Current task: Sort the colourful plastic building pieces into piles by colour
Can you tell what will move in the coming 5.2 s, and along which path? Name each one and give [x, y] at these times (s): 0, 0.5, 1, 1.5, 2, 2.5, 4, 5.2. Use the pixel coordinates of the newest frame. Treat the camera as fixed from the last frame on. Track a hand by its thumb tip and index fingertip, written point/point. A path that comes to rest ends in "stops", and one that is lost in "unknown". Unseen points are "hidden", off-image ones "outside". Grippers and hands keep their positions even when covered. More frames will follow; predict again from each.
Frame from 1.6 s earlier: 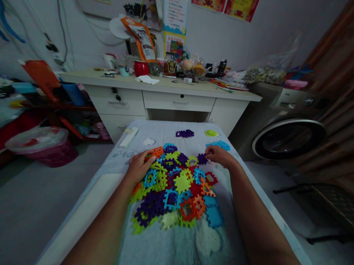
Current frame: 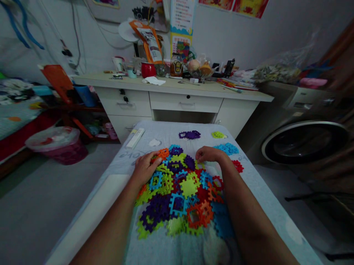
lime green plastic piece: [200, 164] [202, 164] [203, 161] [216, 133] hidden hidden hidden hidden
purple plastic frame piece: hidden hidden hidden [190, 162] [190, 162] [190, 162] [192, 149] hidden
right hand: [201, 162]/[198, 162] [202, 163]/[199, 164] [206, 158]/[206, 157] [220, 132]/[217, 130] [200, 138]/[196, 134] [192, 136]/[190, 133] [197, 150]/[197, 146] [196, 150]/[194, 148]

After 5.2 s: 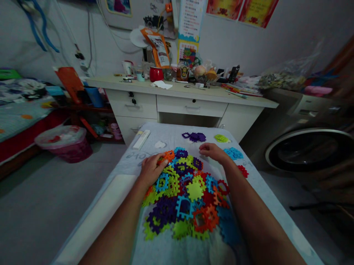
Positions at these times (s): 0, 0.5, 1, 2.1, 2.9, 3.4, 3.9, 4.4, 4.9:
purple toothed plastic piece: [197, 163] [197, 161] [199, 156] hidden hidden hidden hidden hidden hidden
purple plastic piece: [181, 154] [181, 154] [181, 154] [181, 154] [196, 143] [192, 133] hidden hidden hidden
light blue toothed plastic piece: hidden hidden [178, 151] [178, 151] [178, 151] [178, 151] [178, 151] [178, 150] [196, 150]
right hand: [201, 153]/[199, 151] [200, 165]/[199, 160] [202, 157]/[203, 154] [191, 149]/[190, 146] [197, 143]/[200, 143] [196, 133]/[194, 132] [191, 135]/[187, 134] [181, 153]/[181, 149] [199, 155]/[198, 147]

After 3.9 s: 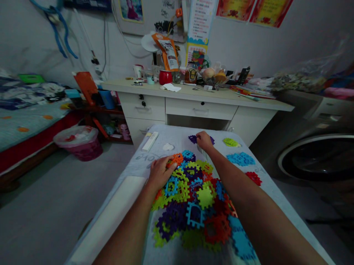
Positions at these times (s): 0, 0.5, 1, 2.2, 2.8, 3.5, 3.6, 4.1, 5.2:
light blue toothed plastic piece: [188, 155] [188, 154] [207, 154] [240, 163] hidden hidden hidden hidden hidden
red plastic piece: hidden hidden hidden [214, 181] [214, 180] [265, 177] [263, 175] [260, 176] [253, 178]
left hand: [175, 164]/[175, 159] [174, 165]/[177, 160] [175, 164]/[177, 162] [175, 162]/[177, 160] [179, 175]/[177, 165] [184, 202]/[176, 178] [184, 200]/[177, 178] [181, 195]/[176, 179] [179, 193]/[176, 181]
right hand: [199, 138]/[195, 137] [189, 156]/[189, 152] [208, 159]/[207, 151] [236, 166]/[233, 160] [221, 185]/[219, 181] [265, 179]/[265, 178] [276, 184]/[274, 182] [271, 185]/[268, 183] [256, 185]/[256, 175]

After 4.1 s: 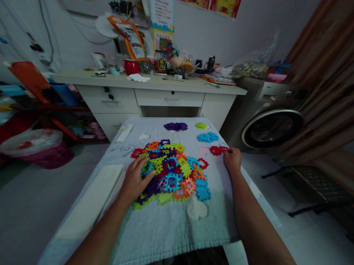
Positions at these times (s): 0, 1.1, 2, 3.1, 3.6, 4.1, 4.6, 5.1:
red plastic frame piece: [202, 163] [202, 163] [209, 154] [202, 149] [210, 152] [213, 152] hidden hidden
right hand: [227, 153]/[226, 152] [217, 155]/[218, 148] [211, 158]/[209, 159] [203, 155]/[201, 149] [215, 149]/[213, 147] [217, 151]/[217, 148] [196, 163]/[195, 160] [201, 157]/[200, 154]

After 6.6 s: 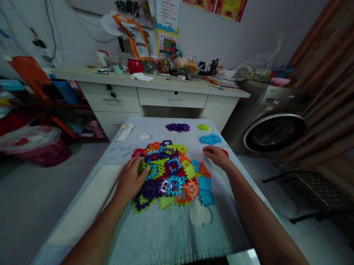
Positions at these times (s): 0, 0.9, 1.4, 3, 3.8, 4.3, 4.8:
light blue plastic piece: [195, 166] [212, 145] [214, 135] hidden hidden hidden hidden
lime green plastic piece: [185, 160] [185, 160] [185, 160] [208, 126] [203, 125] hidden hidden

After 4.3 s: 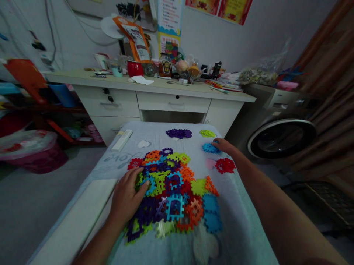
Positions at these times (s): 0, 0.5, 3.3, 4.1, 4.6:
right hand: [212, 144]/[213, 143] [208, 148]/[209, 144] [212, 147]/[213, 142] [226, 151]/[224, 148] [220, 169]/[221, 164]

